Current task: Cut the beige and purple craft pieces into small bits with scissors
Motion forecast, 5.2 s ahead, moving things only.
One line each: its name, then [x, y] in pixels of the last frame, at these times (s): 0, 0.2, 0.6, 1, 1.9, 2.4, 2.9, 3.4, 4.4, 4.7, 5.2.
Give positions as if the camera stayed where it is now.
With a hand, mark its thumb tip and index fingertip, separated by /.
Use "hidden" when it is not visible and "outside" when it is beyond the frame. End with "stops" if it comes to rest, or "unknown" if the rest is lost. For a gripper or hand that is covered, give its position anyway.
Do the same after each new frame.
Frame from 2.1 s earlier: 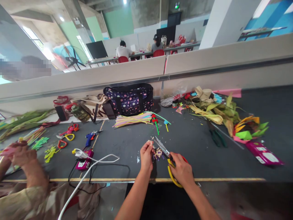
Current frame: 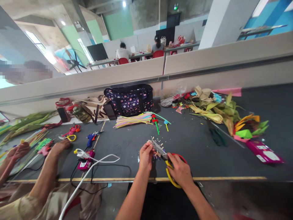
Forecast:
large scissors with yellow and red handles: [167, 158] [167, 158] [167, 158] [167, 158] [167, 158] [167, 158] [169, 158] [173, 154] stops
left hand: [153, 145]/[152, 145] [153, 145]/[152, 144] [154, 145]/[152, 144] [154, 146]/[152, 144] [154, 146]/[152, 145] [154, 146]/[153, 145] [153, 145]/[151, 144] [147, 144]/[147, 143] [150, 147]/[155, 146] [149, 143]/[151, 140] [148, 143]/[149, 140]
right hand: [170, 164]/[167, 153] [170, 165]/[167, 154] [170, 165]/[167, 153] [170, 164]/[167, 153] [170, 163]/[167, 153] [171, 164]/[167, 153] [172, 162]/[168, 153] [175, 159]/[174, 150] stops

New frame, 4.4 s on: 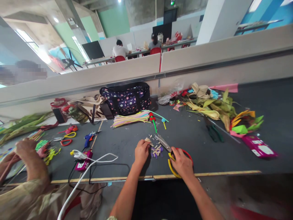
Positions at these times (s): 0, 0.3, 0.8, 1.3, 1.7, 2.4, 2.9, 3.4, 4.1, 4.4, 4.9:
large scissors with yellow and red handles: [171, 152] [171, 151] [171, 151] [171, 151] [171, 151] [171, 151] [170, 151] [170, 150] [165, 155] stops
left hand: [148, 146]/[152, 144] [147, 141]/[148, 138] [145, 141]/[146, 139] [151, 136]/[151, 136] [145, 134]/[146, 134] [149, 148]/[152, 145] [151, 148]/[153, 149] [150, 144]/[151, 144] [150, 141]/[150, 141] stops
right hand: [173, 156]/[171, 148] [173, 156]/[172, 148] [173, 156]/[172, 148] [173, 156]/[172, 148] [173, 156]/[171, 148] [173, 156]/[172, 148] [173, 156]/[172, 148] [173, 156]/[172, 148] [168, 159]/[165, 150] stops

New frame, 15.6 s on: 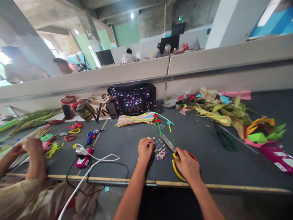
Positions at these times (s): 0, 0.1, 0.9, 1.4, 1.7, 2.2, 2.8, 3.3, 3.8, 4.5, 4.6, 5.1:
large scissors with yellow and red handles: [175, 152] [175, 152] [175, 152] [174, 154] [172, 156] stops
left hand: [152, 142]/[154, 142] [155, 144]/[157, 145] [157, 145]/[160, 146] [155, 141]/[155, 142] [155, 141]/[155, 138] [155, 142]/[155, 142] stops
right hand: [177, 158]/[176, 150] [177, 158]/[176, 150] [178, 158]/[176, 149] [177, 159]/[174, 151] [175, 161]/[172, 152] stops

